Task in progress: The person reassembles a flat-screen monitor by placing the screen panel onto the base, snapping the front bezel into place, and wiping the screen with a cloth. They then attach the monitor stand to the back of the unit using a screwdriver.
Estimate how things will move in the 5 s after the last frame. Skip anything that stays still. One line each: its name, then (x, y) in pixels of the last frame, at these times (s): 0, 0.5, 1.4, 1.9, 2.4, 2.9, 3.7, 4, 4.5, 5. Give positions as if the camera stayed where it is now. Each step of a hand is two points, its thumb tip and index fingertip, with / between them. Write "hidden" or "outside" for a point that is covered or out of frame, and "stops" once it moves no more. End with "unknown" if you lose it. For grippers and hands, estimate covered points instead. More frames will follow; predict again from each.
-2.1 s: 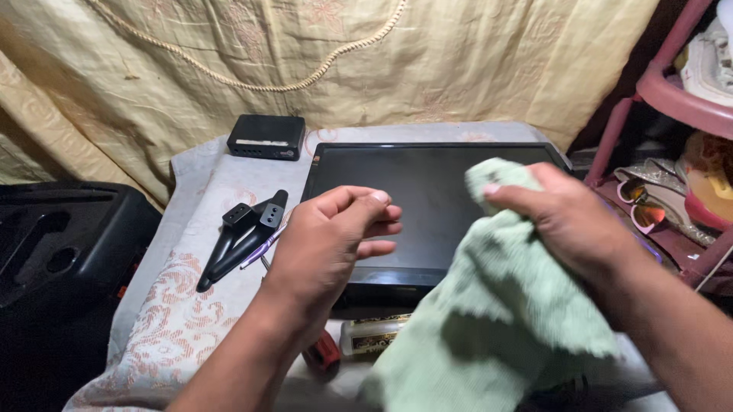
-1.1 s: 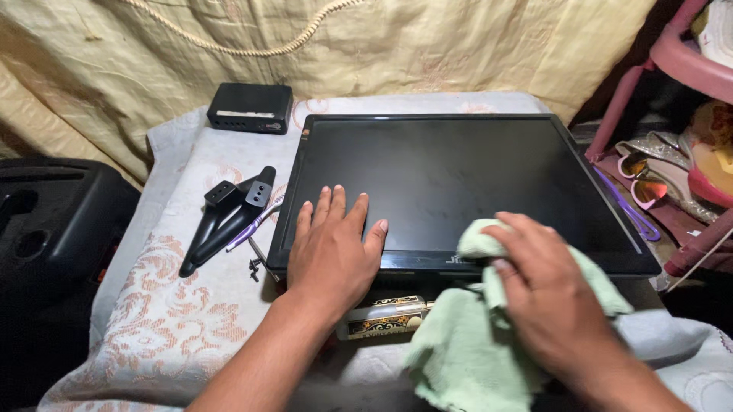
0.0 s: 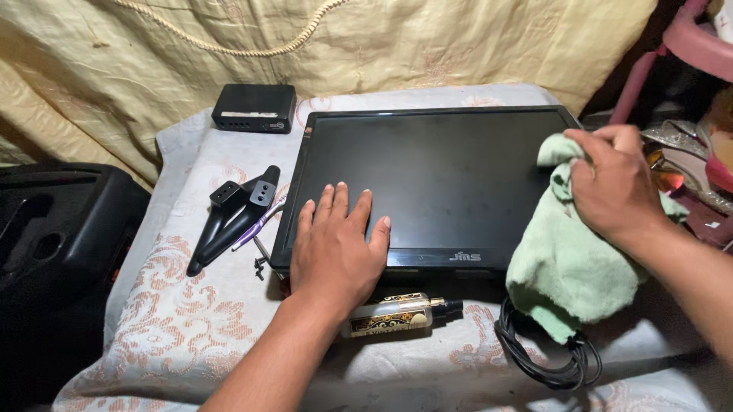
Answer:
light green cloth: (573, 246) (566, 264) (533, 173) (505, 169) (481, 237) (525, 261) (486, 256) (438, 283) (424, 270) (327, 291)
left hand: (385, 221)/(364, 189) (385, 218)/(364, 189) (389, 213)/(366, 187) (387, 212)/(366, 184) (385, 214)/(365, 183) (385, 215)/(364, 183) (381, 218)/(361, 186) (378, 220)/(362, 189) (411, 198)/(374, 151) (360, 248)/(343, 209)
right hand: (578, 160)/(570, 133) (577, 215)/(602, 169) (528, 116)/(546, 84) (476, 121)/(484, 86) (442, 179)/(446, 136) (506, 203)/(528, 151) (464, 201)/(473, 161) (424, 232)/(418, 200) (416, 180)/(404, 186) (457, 203)/(458, 177)

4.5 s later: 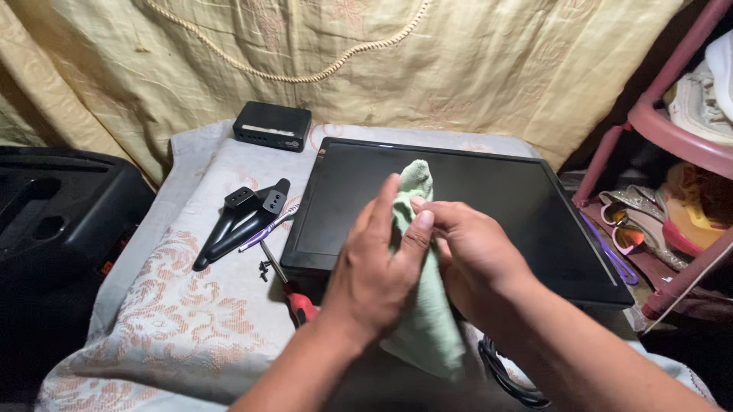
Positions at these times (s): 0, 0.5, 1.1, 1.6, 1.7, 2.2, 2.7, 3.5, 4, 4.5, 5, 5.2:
light green cloth: (424, 280) (333, 294) (325, 275) (361, 310) (359, 304) (344, 260) (343, 306) (299, 226) (313, 188) (363, 179) (321, 182) (337, 206)
left hand: (422, 214)/(392, 175) (368, 258)/(354, 223) (363, 209)/(352, 201) (420, 265)/(409, 247) (411, 258)/(402, 240) (385, 203)/(368, 203) (372, 245)/(342, 256) (332, 175)/(323, 175) (347, 153)/(344, 147) (405, 165)/(402, 156) (377, 170)/(374, 156) (409, 192)/(409, 175)
right hand: (422, 204)/(411, 209) (453, 230)/(454, 209) (451, 240)/(457, 217) (453, 241)/(459, 217) (454, 241)/(460, 218) (457, 240)/(463, 215) (454, 242)/(460, 218) (450, 235)/(457, 214) (450, 233)/(458, 212) (453, 233)/(459, 211) (452, 237)/(459, 215) (449, 238)/(457, 216)

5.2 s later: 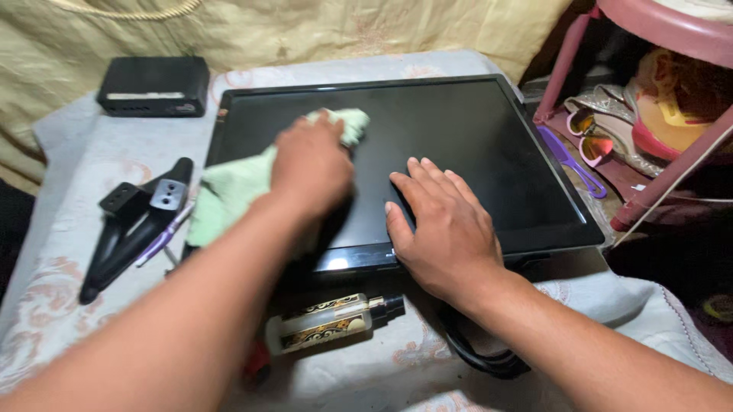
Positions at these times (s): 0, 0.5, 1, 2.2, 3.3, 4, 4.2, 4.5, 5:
light green cloth: (252, 183) (279, 255) (332, 197) (450, 305) (510, 289) (516, 305) (526, 304) (512, 301) (401, 315)
left hand: (341, 149)/(340, 125) (375, 241)/(395, 204) (411, 182)/(419, 166) (481, 225)/(458, 197) (325, 212)/(307, 178) (320, 211)/(305, 178) stops
right hand: (389, 207)/(399, 175) (434, 200)/(429, 180) (495, 187)/(483, 161) (489, 200)/(483, 169) (530, 229)/(531, 189) (540, 252)/(539, 202) (555, 245)/(562, 200) (530, 242)/(542, 198) (380, 284)/(385, 234)

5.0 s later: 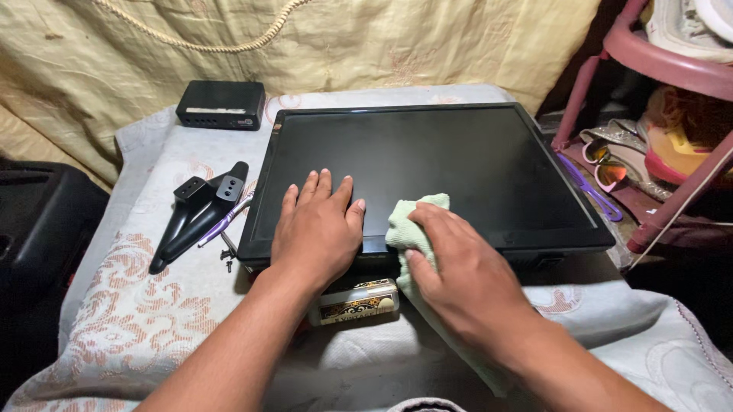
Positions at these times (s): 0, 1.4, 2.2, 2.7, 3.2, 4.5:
light green cloth: (429, 280) (514, 240) (513, 219) (515, 221) (531, 275) (503, 174)
right hand: (413, 254)/(417, 215) (524, 186)/(539, 160) (520, 168)/(537, 143) (520, 170)/(534, 143) (543, 214)/(553, 187) (502, 131)/(511, 109)

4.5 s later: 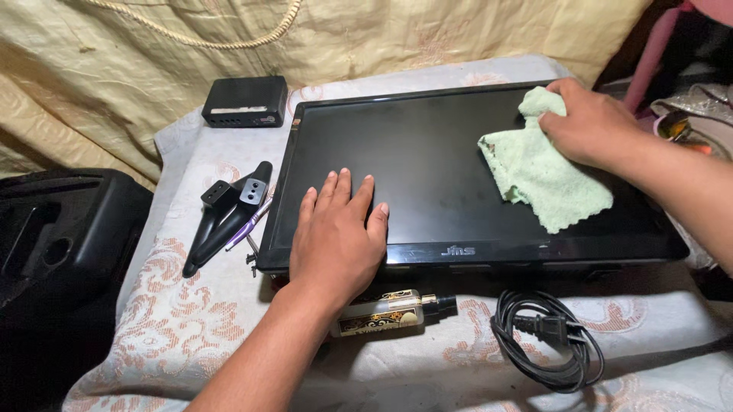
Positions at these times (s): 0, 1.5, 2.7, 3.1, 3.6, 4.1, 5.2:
light green cloth: (544, 166) (450, 337) (356, 302) (336, 290) (339, 262) (337, 288) (361, 183)
left hand: (383, 207)/(365, 177) (343, 201)/(350, 182) (259, 222)/(269, 229) (251, 228)/(272, 213) (254, 235)/(268, 216) (255, 234)/(269, 218) (251, 219)/(269, 208)
right hand: (544, 116)/(555, 88) (419, 274)/(401, 238) (334, 278)/(298, 246) (293, 260)/(272, 230) (287, 207)/(276, 190) (286, 250)/(268, 232) (305, 140)/(304, 115)

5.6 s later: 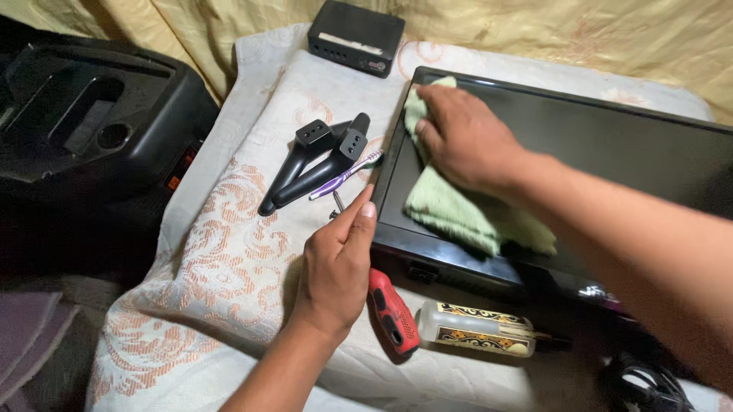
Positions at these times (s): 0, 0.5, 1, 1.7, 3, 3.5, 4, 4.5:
light green cloth: (460, 189) (486, 256) (660, 282) (538, 290) (571, 307) (613, 374) (687, 355) (627, 369)
left hand: (369, 204)/(371, 187) (367, 214)/(369, 197) (365, 219)/(369, 197) (368, 217)/(371, 194) (368, 221)/(366, 203) (369, 221)/(367, 204) (365, 220)/(358, 205) (363, 222)/(360, 208)
right hand: (417, 120)/(421, 83) (462, 192)/(464, 150) (656, 205)/(679, 169) (519, 220)/(532, 175) (556, 243)/(561, 197) (601, 304)/(588, 256) (701, 278)/(697, 237) (616, 294)/(611, 248)

